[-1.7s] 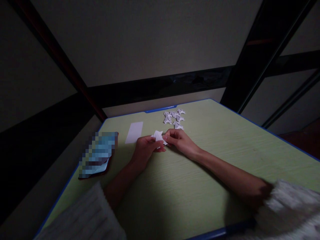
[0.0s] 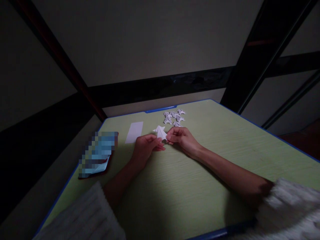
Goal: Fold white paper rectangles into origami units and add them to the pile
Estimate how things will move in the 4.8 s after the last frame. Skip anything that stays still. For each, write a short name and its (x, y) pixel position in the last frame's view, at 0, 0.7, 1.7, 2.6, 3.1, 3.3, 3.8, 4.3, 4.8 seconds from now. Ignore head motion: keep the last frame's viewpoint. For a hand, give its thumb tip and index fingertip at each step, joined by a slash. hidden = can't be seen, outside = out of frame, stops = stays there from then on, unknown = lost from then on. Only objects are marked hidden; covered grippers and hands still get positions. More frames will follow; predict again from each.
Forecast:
white folded origami unit: (161, 133) (168, 130) (170, 126) (169, 124) (168, 119) stops
left hand: (164, 139)/(162, 143) (157, 135)/(159, 137) (159, 138)/(160, 140) (160, 138)/(161, 140) (159, 139)/(161, 140) (159, 139)/(161, 140) (146, 140)/(145, 133) (139, 140)/(141, 137) (138, 138)/(143, 136)
right hand: (165, 137)/(168, 139) (180, 136)/(178, 138) (166, 138)/(172, 134) (167, 136)/(168, 135) (173, 133)/(173, 125) (173, 133)/(176, 127) (168, 139)/(166, 137) (165, 146)/(166, 149) (166, 147)/(165, 149)

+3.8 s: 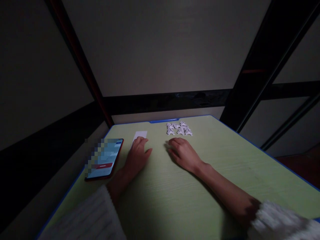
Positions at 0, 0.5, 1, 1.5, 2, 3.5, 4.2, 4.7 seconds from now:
white paper rectangle: (139, 138) (141, 139) (141, 139) (141, 139) (141, 140) (153, 133) (161, 154) (156, 152)
left hand: (150, 149)/(149, 142) (143, 149)/(145, 146) (143, 146)/(147, 145) (143, 146)/(147, 145) (144, 147)/(147, 146) (141, 135)/(141, 136) (157, 143)/(157, 144) (153, 143)/(149, 150)
right hand: (169, 150)/(168, 147) (166, 156)/(167, 159) (167, 158)/(166, 159) (167, 158)/(166, 159) (167, 157)/(167, 159) (163, 151)/(161, 148) (163, 153)/(166, 151) (166, 156)/(164, 158)

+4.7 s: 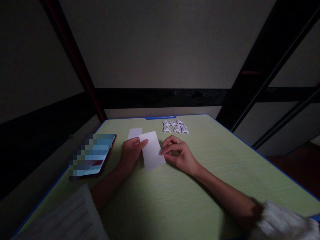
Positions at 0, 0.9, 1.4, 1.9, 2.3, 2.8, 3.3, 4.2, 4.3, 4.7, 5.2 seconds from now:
white paper rectangle: (152, 150) (157, 147) (159, 146) (159, 147) (159, 146) (159, 147) (159, 146) (158, 148) (159, 148) (167, 149) (160, 148)
left hand: (149, 141)/(144, 148) (154, 147)/(157, 145) (153, 140)/(157, 142) (156, 145)/(155, 136) (157, 145)/(156, 136) (157, 144)/(156, 137) (156, 144)/(156, 137) (156, 144)/(156, 138) (156, 144)/(157, 139) (161, 153)/(164, 156) (159, 147)/(159, 156)
right hand: (162, 155)/(160, 157) (163, 145)/(165, 148) (164, 144)/(167, 147) (164, 144)/(166, 147) (164, 144)/(166, 147) (165, 143)/(166, 147) (165, 143)/(166, 147) (160, 144)/(160, 147) (160, 144)/(159, 149) (164, 144)/(166, 147) (161, 146)/(167, 148)

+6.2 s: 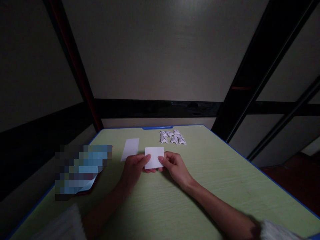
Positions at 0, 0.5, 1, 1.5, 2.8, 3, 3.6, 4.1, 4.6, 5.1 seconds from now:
white paper rectangle: (154, 157) (156, 158) (161, 162) (155, 157) (162, 175) (161, 177) (159, 173) (159, 173) (162, 168) (164, 162)
left hand: (153, 155)/(154, 163) (156, 158)/(157, 166) (160, 164)/(160, 172) (155, 158)/(156, 165) (159, 163)/(159, 168) (159, 164)/(159, 168) (157, 160)/(156, 164) (157, 160)/(156, 164) (156, 160)/(155, 162) (153, 157)/(153, 158)
right hand: (158, 156)/(163, 166) (162, 153)/(163, 160) (165, 150)/(167, 156) (162, 153)/(165, 160) (161, 157)/(166, 165) (159, 160)/(164, 167) (159, 158)/(162, 166) (159, 158)/(162, 165) (162, 155)/(165, 161) (168, 149)/(168, 156)

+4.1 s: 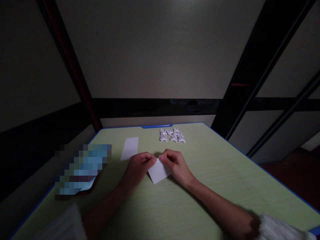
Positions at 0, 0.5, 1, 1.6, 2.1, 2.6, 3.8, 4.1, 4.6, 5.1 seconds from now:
white paper rectangle: (159, 171) (162, 167) (164, 160) (157, 173) (152, 166) (141, 158) (143, 160) (143, 158) (148, 158) (155, 156)
left hand: (157, 159)/(156, 162) (156, 159)/(155, 161) (153, 155)/(153, 156) (154, 158)/(154, 162) (148, 154)/(148, 158) (135, 148)/(135, 152) (136, 149)/(135, 153) (137, 149)/(136, 152) (143, 150)/(140, 153) (154, 155)/(148, 157)
right hand: (159, 156)/(162, 164) (162, 153)/(165, 160) (168, 147)/(168, 154) (157, 160)/(158, 163) (160, 159)/(160, 160) (167, 152)/(167, 153) (162, 158)/(162, 160) (155, 167)/(150, 158) (155, 167)/(153, 164) (162, 154)/(163, 155)

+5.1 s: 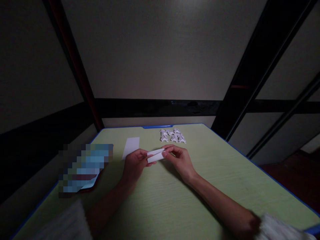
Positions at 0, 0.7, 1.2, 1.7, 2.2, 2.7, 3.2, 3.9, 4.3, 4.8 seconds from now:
white paper rectangle: (156, 155) (158, 155) (158, 155) (157, 156) (157, 157) (157, 157) (156, 158) (156, 159) (156, 163) (158, 162)
left hand: (155, 155)/(149, 156) (157, 156)/(155, 150) (157, 156)/(155, 151) (156, 157)/(155, 152) (157, 159)/(154, 152) (158, 159)/(155, 153) (157, 158)/(154, 153) (156, 159)/(154, 153) (159, 162)/(155, 162) (159, 162)/(156, 164)
right hand: (163, 153)/(164, 154) (165, 151)/(166, 153) (164, 153)/(168, 155) (162, 156)/(165, 151) (161, 157)/(165, 151) (161, 156)/(164, 152) (160, 159)/(159, 153) (159, 161)/(160, 155) stops

